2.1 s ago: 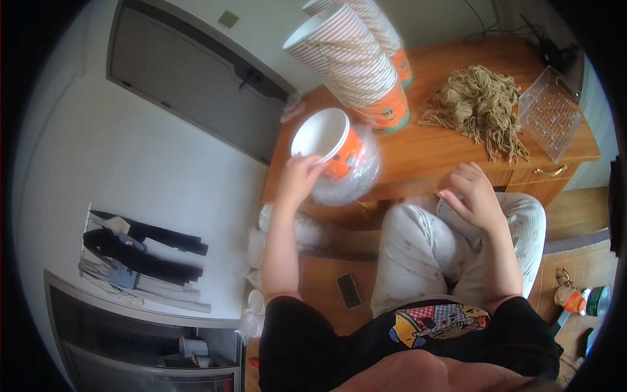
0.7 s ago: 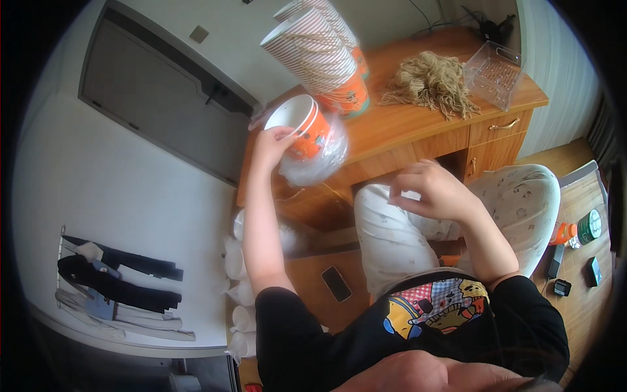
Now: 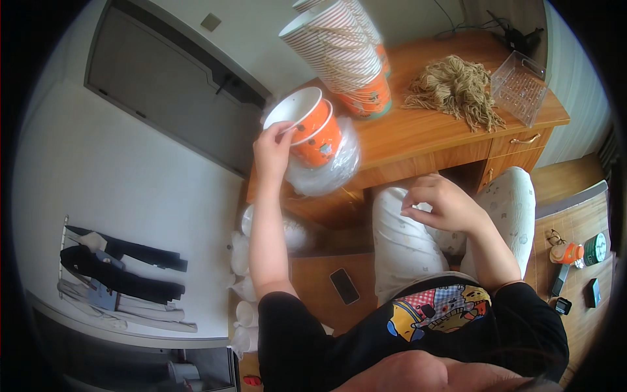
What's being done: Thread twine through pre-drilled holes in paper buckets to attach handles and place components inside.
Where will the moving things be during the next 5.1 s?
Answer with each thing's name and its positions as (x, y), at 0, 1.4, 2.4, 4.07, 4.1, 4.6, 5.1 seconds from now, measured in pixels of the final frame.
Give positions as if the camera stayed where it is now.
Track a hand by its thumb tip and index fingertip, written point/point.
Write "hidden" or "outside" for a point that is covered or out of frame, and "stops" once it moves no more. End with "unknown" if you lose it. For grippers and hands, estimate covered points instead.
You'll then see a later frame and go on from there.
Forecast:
orange paper bucket: (299, 117) (418, 123) (458, 117) (467, 164) (468, 162) (472, 139) (445, 215)
left hand: (290, 129)/(289, 124) (390, 151)/(404, 127) (435, 142)/(447, 123) (409, 229)/(427, 225) (410, 226)/(427, 221) (449, 192)/(451, 172) (508, 81)/(503, 76)
right hand: (407, 213)/(412, 208) (427, 188)/(473, 112) (462, 180)/(506, 118) (508, 204)/(523, 153) (508, 202)/(522, 151) (476, 192)/(517, 153) (462, 227)/(435, 185)

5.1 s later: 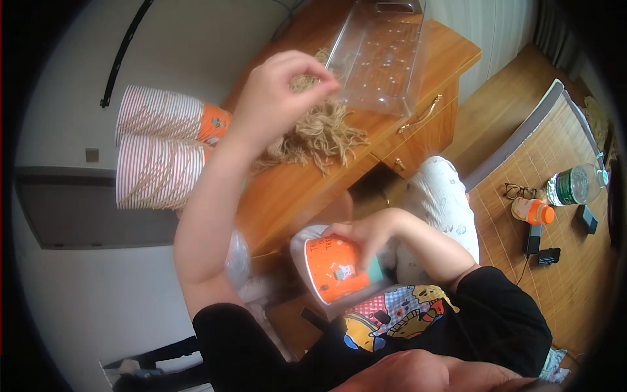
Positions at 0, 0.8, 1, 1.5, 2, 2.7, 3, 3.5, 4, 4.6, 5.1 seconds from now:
orange paper bucket: (339, 269) (345, 234) (346, 228) (346, 228) (345, 229) (351, 227) (337, 221) (297, 230) (260, 231) (261, 202) (257, 200)
left hand: (331, 89)/(323, 84) (353, 70)/(351, 67) (352, 66)/(351, 64) (351, 69)/(352, 68) (350, 66)/(352, 62) (278, 124)/(284, 115) (250, 233)/(246, 220) (327, 266)/(309, 237) (292, 258)/(271, 233) (295, 238)/(289, 217) (294, 232)/(266, 205)
right hand: (361, 274)/(321, 237) (366, 262)/(329, 221) (359, 266)/(329, 222) (359, 266)/(330, 221) (357, 266)/(330, 221) (372, 260)/(331, 216) (388, 260)/(331, 202) (354, 257)/(330, 188) (374, 157)/(374, 143) (371, 155)/(370, 136) (375, 146)/(381, 123)

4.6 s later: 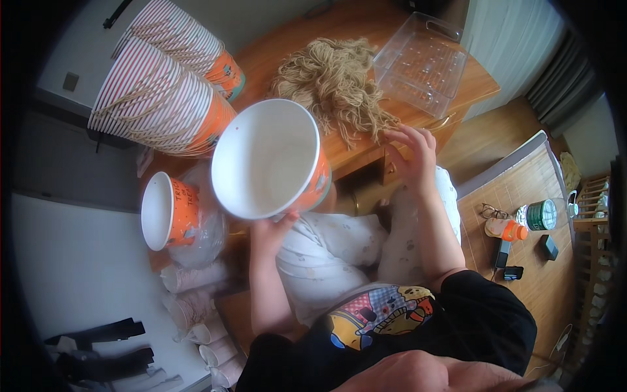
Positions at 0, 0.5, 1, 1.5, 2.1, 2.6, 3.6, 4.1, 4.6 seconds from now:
orange paper bucket: (271, 160) (270, 156) (269, 152) (269, 152) (269, 152) (269, 152) (270, 154) (265, 150) (262, 150)
strand of twine: hidden (391, 130) (440, 145) (432, 168) (408, 262) (371, 234) (344, 227) (298, 192) (294, 192)
left hand: (293, 213)/(282, 192) (297, 204)/(260, 172) (355, 228)/(300, 219) (451, 212)/(451, 194) (397, 278)/(422, 263) (369, 241)/(377, 246) (334, 230)/(338, 234) (300, 203)/(295, 213) (290, 199)/(289, 204)
right hand: (388, 145)/(399, 125) (395, 137)/(411, 117) (464, 169)/(474, 165) (479, 243)/(487, 243) (406, 269)/(425, 287) (378, 223)/(345, 229) (344, 170)/(306, 154) (302, 185)/(268, 176) (297, 186)/(262, 175)

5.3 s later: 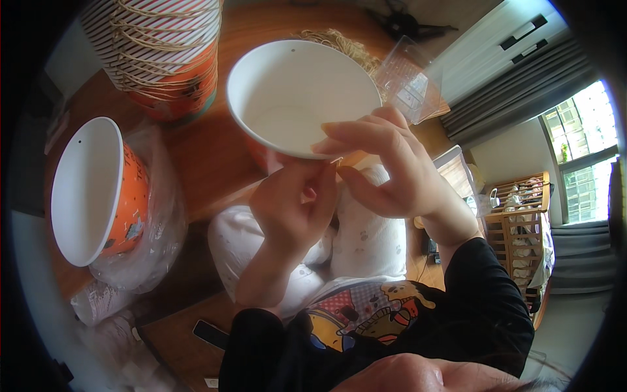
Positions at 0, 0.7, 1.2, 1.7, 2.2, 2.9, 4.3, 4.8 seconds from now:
orange paper bucket: (303, 107) (295, 107) (292, 106) (301, 100) (307, 106) (309, 100) (298, 87) (297, 97)
strand of twine: (335, 162) (328, 172) (306, 167) (343, 182) (339, 167) (341, 156) (317, 140) (312, 156)
left hand: (332, 168)/(325, 165) (330, 186)/(324, 183) (295, 174)/(292, 165) (313, 173)/(307, 163) (326, 183)/(322, 171) (331, 171)/(325, 159) (317, 166)/(312, 153) (304, 173)/(300, 166)
right hand: (346, 171)/(329, 134) (350, 234)/(367, 233) (320, 189)/(329, 166) (349, 231)/(351, 221) (326, 230)/(319, 203) (345, 177)/(358, 157) (327, 167)/(335, 147) (330, 168)/(337, 150)

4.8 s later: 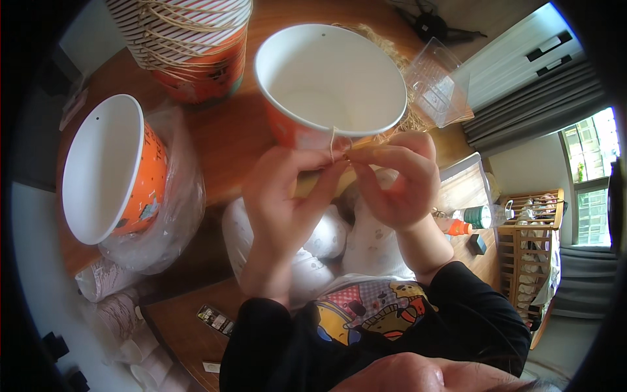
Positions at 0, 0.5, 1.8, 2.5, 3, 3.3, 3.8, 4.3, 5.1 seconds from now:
strand of twine: (340, 149) (339, 149) (320, 151) (327, 158) (331, 149) (334, 146) stops
left hand: (330, 166)/(327, 158) (325, 166)/(323, 158) (310, 167)/(306, 159) (317, 174)/(311, 159) (314, 171)/(316, 161) (318, 172)/(319, 164) (328, 175)/(325, 160) stops
right hand: (356, 163)/(366, 146) (352, 163)/(365, 159) (326, 170)/(338, 151) (337, 166)/(344, 158) (342, 165)/(374, 164) (342, 165)/(373, 170) (344, 166)/(373, 175) (348, 165)/(376, 158) (344, 166)/(370, 162)

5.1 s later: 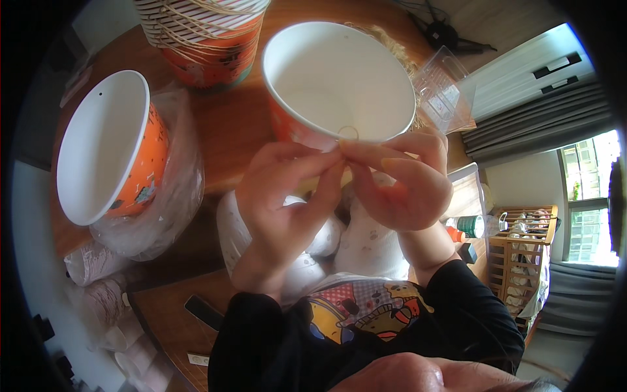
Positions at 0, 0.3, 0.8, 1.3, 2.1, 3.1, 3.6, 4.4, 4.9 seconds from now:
strand of twine: (345, 137) (349, 144) (360, 155) (357, 157) (352, 148) (354, 143) (354, 140) (359, 156) (358, 149)
left hand: (335, 171)/(332, 155) (339, 171)/(338, 160) (342, 167)/(340, 159) (353, 163)/(357, 151) (357, 161)/(353, 147) (349, 160)/(344, 148) (343, 160)/(341, 153) (337, 161)/(361, 164) (358, 160)/(366, 159)
right hand: (351, 162)/(380, 159) (359, 166)/(385, 158) (378, 164)/(396, 152) (369, 161)/(374, 151) (365, 160)/(373, 148) (362, 156)/(384, 148) (353, 150)/(374, 149) (361, 183)/(390, 200) (363, 173)/(403, 180)

